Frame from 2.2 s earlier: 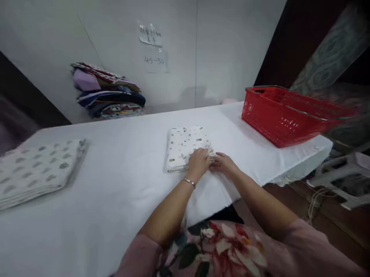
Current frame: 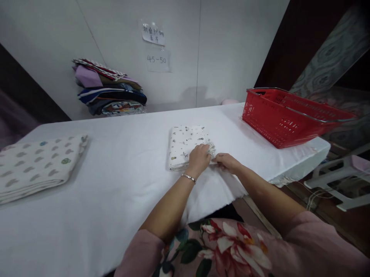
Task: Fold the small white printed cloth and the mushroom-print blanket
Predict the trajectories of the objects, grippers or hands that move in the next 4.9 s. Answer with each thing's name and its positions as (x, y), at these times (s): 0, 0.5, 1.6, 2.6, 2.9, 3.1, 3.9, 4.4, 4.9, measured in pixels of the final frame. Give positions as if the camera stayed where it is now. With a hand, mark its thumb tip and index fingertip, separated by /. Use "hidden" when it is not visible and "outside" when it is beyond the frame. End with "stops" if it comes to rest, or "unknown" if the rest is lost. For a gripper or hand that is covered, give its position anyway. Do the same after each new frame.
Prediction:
left hand: (207, 154)/(209, 151) (210, 156)/(211, 153) (194, 169)/(199, 159) (165, 169)/(167, 163) (164, 170)/(167, 162) (182, 155)/(182, 146) (198, 161)/(194, 151) (199, 162)/(195, 152) (198, 158)/(193, 150)
right hand: (212, 160)/(218, 160) (215, 157)/(216, 153) (216, 156)/(214, 155) (212, 163)/(212, 154) (211, 164)/(213, 154) (211, 164)/(213, 154) (212, 165)/(212, 155) (193, 148)/(192, 135) (193, 144)/(198, 137)

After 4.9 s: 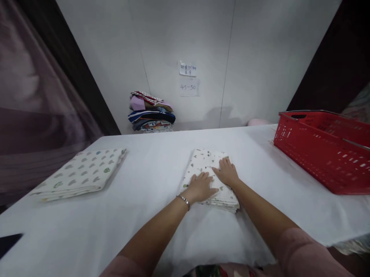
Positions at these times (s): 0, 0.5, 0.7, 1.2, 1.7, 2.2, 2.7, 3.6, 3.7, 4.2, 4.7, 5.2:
small white printed cloth: (210, 177) (211, 179) (212, 178) (213, 180) (211, 178) (195, 168) (195, 168) (197, 172) stops
left hand: (218, 188)/(213, 176) (207, 173)/(203, 163) (207, 172)/(202, 163) unknown
right hand: (214, 168)/(220, 161) (210, 165)/(217, 157) (206, 158)/(211, 150) (208, 161)/(212, 154) (210, 159)/(213, 154) (216, 164)/(221, 161) unknown

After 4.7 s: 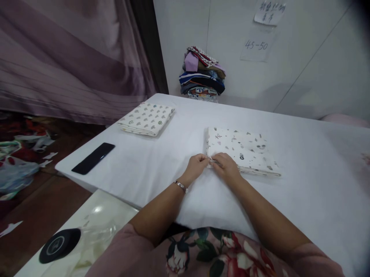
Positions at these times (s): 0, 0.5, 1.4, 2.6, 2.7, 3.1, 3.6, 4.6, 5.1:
right hand: (212, 162)/(210, 161) (216, 161)/(212, 160) (214, 161)/(212, 162) (214, 162)/(212, 161) (215, 162)/(213, 161) (215, 162)/(212, 160) (212, 164)/(209, 161) (264, 172)/(257, 168) (236, 156)/(231, 150)

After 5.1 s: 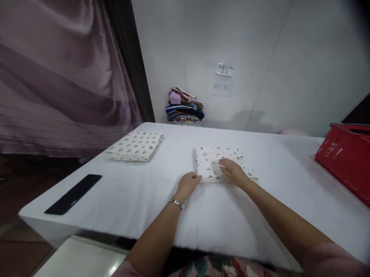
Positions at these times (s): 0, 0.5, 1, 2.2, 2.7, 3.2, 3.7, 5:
left hand: (200, 176)/(197, 182) (200, 179)/(197, 182) (200, 179)/(197, 182) (200, 178)/(196, 182) (200, 175)/(196, 172) (210, 164)/(204, 157) (209, 162)/(202, 156) (229, 181)/(229, 179)
right hand: (222, 168)/(217, 163) (193, 161)/(197, 152) (190, 161)/(194, 151) (222, 153)/(225, 147) (231, 156)/(233, 151) (235, 161)/(236, 155) (244, 165)/(247, 158) (259, 186)/(255, 184)

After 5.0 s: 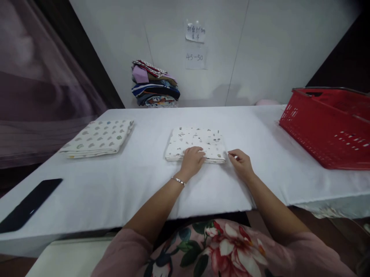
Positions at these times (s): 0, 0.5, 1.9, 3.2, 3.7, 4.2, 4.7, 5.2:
left hand: (204, 157)/(205, 156) (213, 159)/(213, 158) (222, 158)/(224, 159) (225, 160)/(225, 163) (220, 167)/(224, 166) (168, 155)/(172, 154) (169, 155)/(166, 156) (168, 153)/(167, 157)
right hand: (230, 156)/(227, 156) (225, 160)/(223, 158) (228, 158)/(226, 157) (217, 135)/(218, 135) (214, 139)/(214, 133) (202, 158)/(199, 159) (197, 158)/(194, 158) (197, 158)/(193, 159)

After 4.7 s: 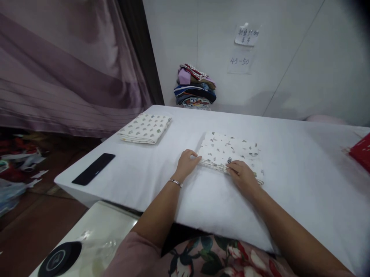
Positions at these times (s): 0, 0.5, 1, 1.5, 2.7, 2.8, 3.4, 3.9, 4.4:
left hand: (200, 157)/(197, 157) (199, 155)/(197, 159) (197, 157)/(198, 154) (195, 156)/(198, 149) (212, 155)/(210, 145) stops
right hand: (229, 169)/(225, 167) (229, 169)/(224, 168) (229, 169)/(224, 168) (235, 170)/(233, 172) (207, 141)/(207, 134) (207, 141)/(207, 134) (229, 148)/(231, 141) (245, 155)/(247, 148) (254, 165)/(260, 156)

